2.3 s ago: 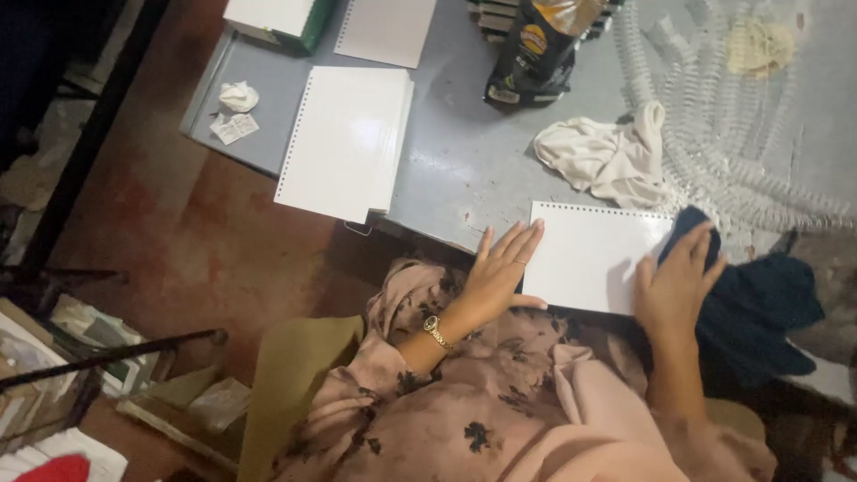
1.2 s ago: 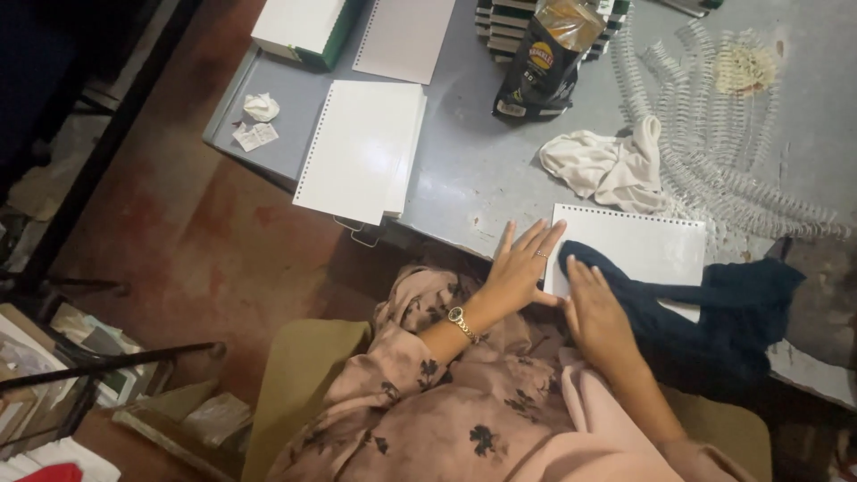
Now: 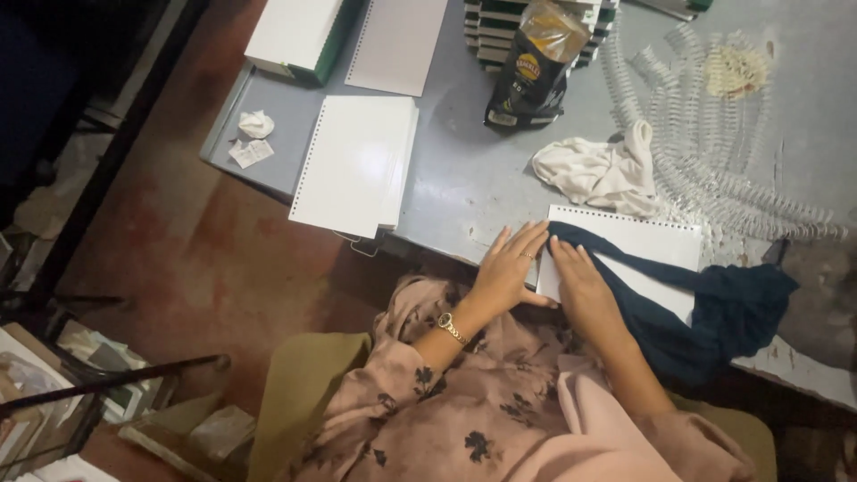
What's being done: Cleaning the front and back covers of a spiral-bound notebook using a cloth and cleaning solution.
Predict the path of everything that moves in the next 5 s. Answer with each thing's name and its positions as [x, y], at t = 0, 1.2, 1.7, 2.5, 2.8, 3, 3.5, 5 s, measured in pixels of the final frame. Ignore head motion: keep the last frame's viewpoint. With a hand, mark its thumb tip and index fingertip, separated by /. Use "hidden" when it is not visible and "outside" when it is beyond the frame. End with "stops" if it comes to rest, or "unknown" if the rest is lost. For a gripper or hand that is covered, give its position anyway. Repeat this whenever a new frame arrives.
dark teal cloth: [696, 321] [701, 318] [698, 322] [691, 310] [687, 308] [690, 306] [692, 306] [672, 301]
white punched notebook cover: [627, 257] [624, 262] [624, 259] [623, 247] [620, 244] stops
left hand: [549, 306]/[549, 232] [488, 222]/[466, 258] [546, 314]/[542, 211] [543, 309]/[542, 199] [540, 308]/[537, 197] [540, 306]/[535, 191] [541, 308]/[532, 193] [536, 302]/[536, 195]
right hand: [568, 277]/[553, 240] [573, 295]/[554, 259] [572, 292]/[553, 257] [567, 257]/[560, 224] [559, 260]/[550, 228] [557, 241]/[548, 212] [559, 243]/[553, 212] [553, 294]/[547, 260]

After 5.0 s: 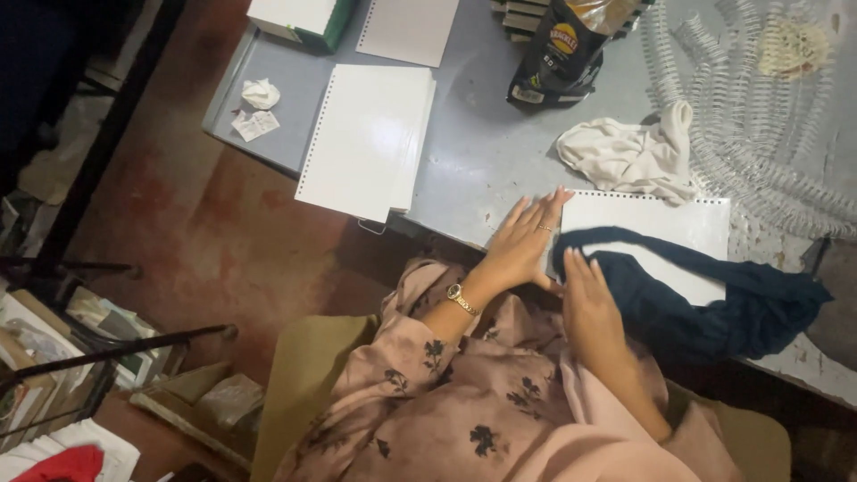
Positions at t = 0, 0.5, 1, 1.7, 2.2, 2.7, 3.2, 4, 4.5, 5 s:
dark teal cloth: [703, 305] [721, 308] [731, 304] [739, 309] [759, 313] [788, 320] [839, 339] [809, 333] stops
white cloth: [629, 155] [629, 155] [629, 155] [629, 155] [629, 155] [629, 155] [629, 155] [622, 156] [652, 259] [697, 415]
white punched notebook cover: [645, 241] [637, 242] [632, 247] [637, 249] [636, 251] [643, 255] [645, 253] [628, 257] [638, 252] [639, 258]
left hand: [554, 298]/[562, 185] [559, 302]/[560, 187] [560, 303]/[560, 191] [557, 303]/[563, 190] [558, 303]/[563, 192] [562, 306]/[565, 194] [559, 304]/[565, 193] [559, 311]/[559, 199] [559, 309]/[562, 198] [682, 412]/[706, 378]
right hand: [572, 290]/[568, 255] [607, 310]/[610, 277] [652, 301]/[671, 271] [614, 300]/[637, 270] [679, 300]/[711, 275] [724, 325]/[708, 316] outside [661, 167]/[666, 155] unknown

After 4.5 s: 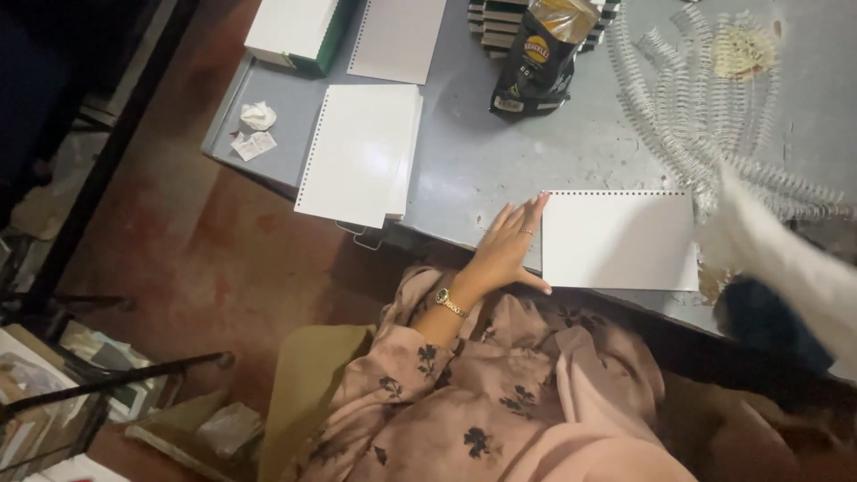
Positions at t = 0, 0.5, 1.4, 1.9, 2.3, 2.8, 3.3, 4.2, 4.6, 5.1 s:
white cloth: [631, 245] [684, 384] [641, 334] [618, 331] [596, 339] [614, 338] [623, 357] [648, 253] [619, 264] [603, 260]
white punched notebook cover: [619, 241] [618, 243] [618, 243] [618, 243] [618, 243] [618, 243] [618, 243] [598, 234] [619, 234] [612, 230]
left hand: [550, 300]/[544, 195] [670, 381]/[689, 350] [610, 286]/[619, 292] [581, 291]/[600, 283] [578, 254]/[578, 289] [587, 288]/[568, 307] [587, 341]/[596, 335] [549, 286]/[540, 222] [548, 287]/[540, 230] [546, 287]/[516, 203]

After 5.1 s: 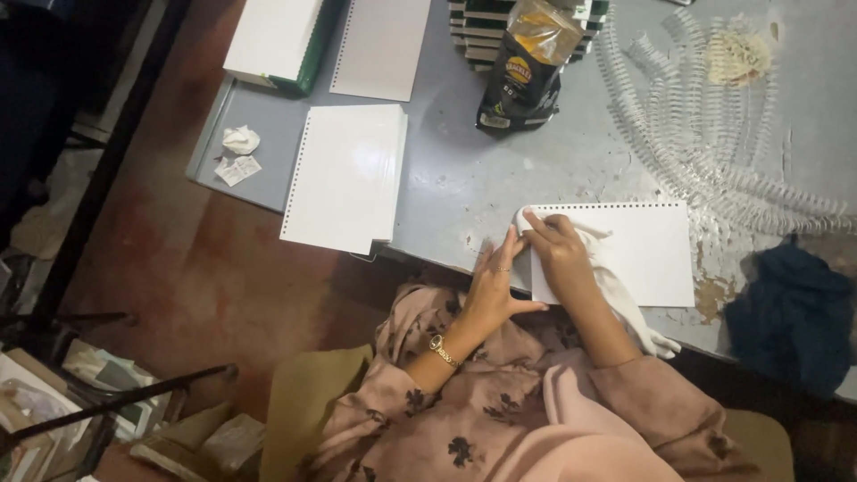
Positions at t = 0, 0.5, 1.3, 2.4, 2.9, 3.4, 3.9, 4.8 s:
white cloth: [605, 281] [614, 302] [588, 258] [632, 290] [622, 340] [588, 325] [596, 312] [568, 311]
white punched notebook cover: [613, 254] [615, 259] [611, 260] [597, 265] [615, 261] [612, 271] [604, 266] [610, 271]
left hand: [546, 311]/[512, 226] [544, 308]/[507, 230] [548, 308]/[510, 229] [547, 315]/[525, 238] [545, 307]/[521, 232] [546, 309]/[520, 236] [547, 308]/[517, 238] [546, 308]/[531, 241]
right hand: [530, 238]/[525, 237] [525, 279]/[519, 277] [601, 231]/[594, 226] [666, 228]/[664, 216] [557, 282]/[546, 275] [593, 293]/[583, 291] [615, 273]/[597, 262] [578, 281]/[562, 286]

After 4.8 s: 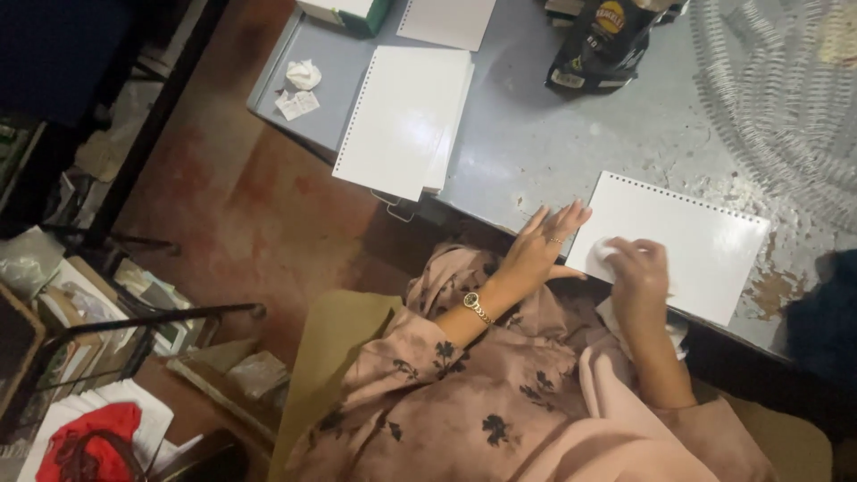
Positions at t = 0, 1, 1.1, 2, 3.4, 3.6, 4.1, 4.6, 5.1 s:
white cloth: [609, 288] [649, 318] [641, 319] [662, 292] [633, 304] [644, 310] [643, 315] [648, 320] [689, 329]
left hand: [587, 280]/[586, 207] [567, 285]/[593, 219] [560, 277]/[595, 229] [575, 227]/[607, 198] [580, 227]/[606, 202] [582, 227]/[606, 201] [581, 228]/[609, 202] [582, 229]/[609, 202] [582, 235]/[598, 194]
right hand: [625, 258]/[607, 261] [687, 280]/[666, 276] [678, 287]/[659, 291] [624, 270]/[605, 267] [569, 259]/[562, 261] [583, 271]/[574, 275] [573, 244]/[564, 248] [571, 251]/[562, 257] [753, 294]/[762, 276]

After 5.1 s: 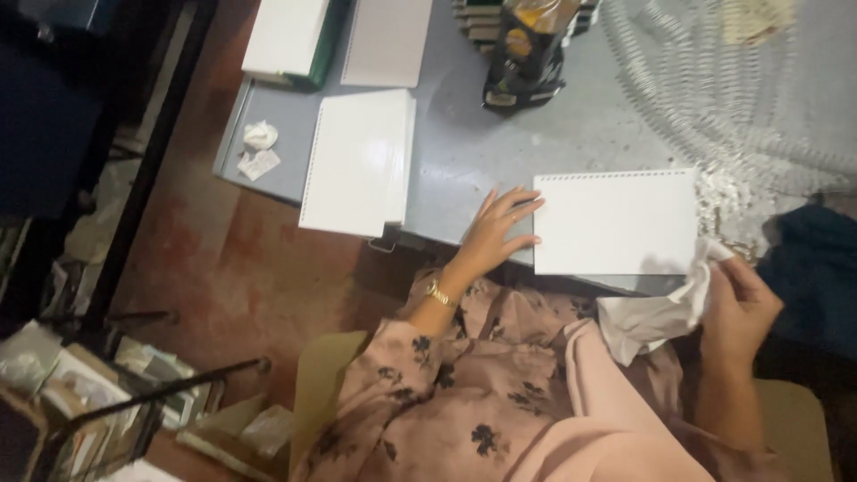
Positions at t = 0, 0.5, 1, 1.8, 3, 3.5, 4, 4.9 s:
white cloth: [659, 311] [633, 315] [641, 315] [645, 317] [637, 309] [637, 299] [672, 288] [618, 260]
left hand: [539, 239]/[545, 199] [553, 279]/[554, 204] [568, 278]/[554, 204] stops
right hand: [708, 266]/[713, 248] [557, 261]/[554, 254] [598, 254]/[613, 250] [592, 261]/[592, 260] [564, 245]/[555, 244] [572, 237]/[562, 238] [639, 212]/[639, 209] [620, 186]/[618, 184]

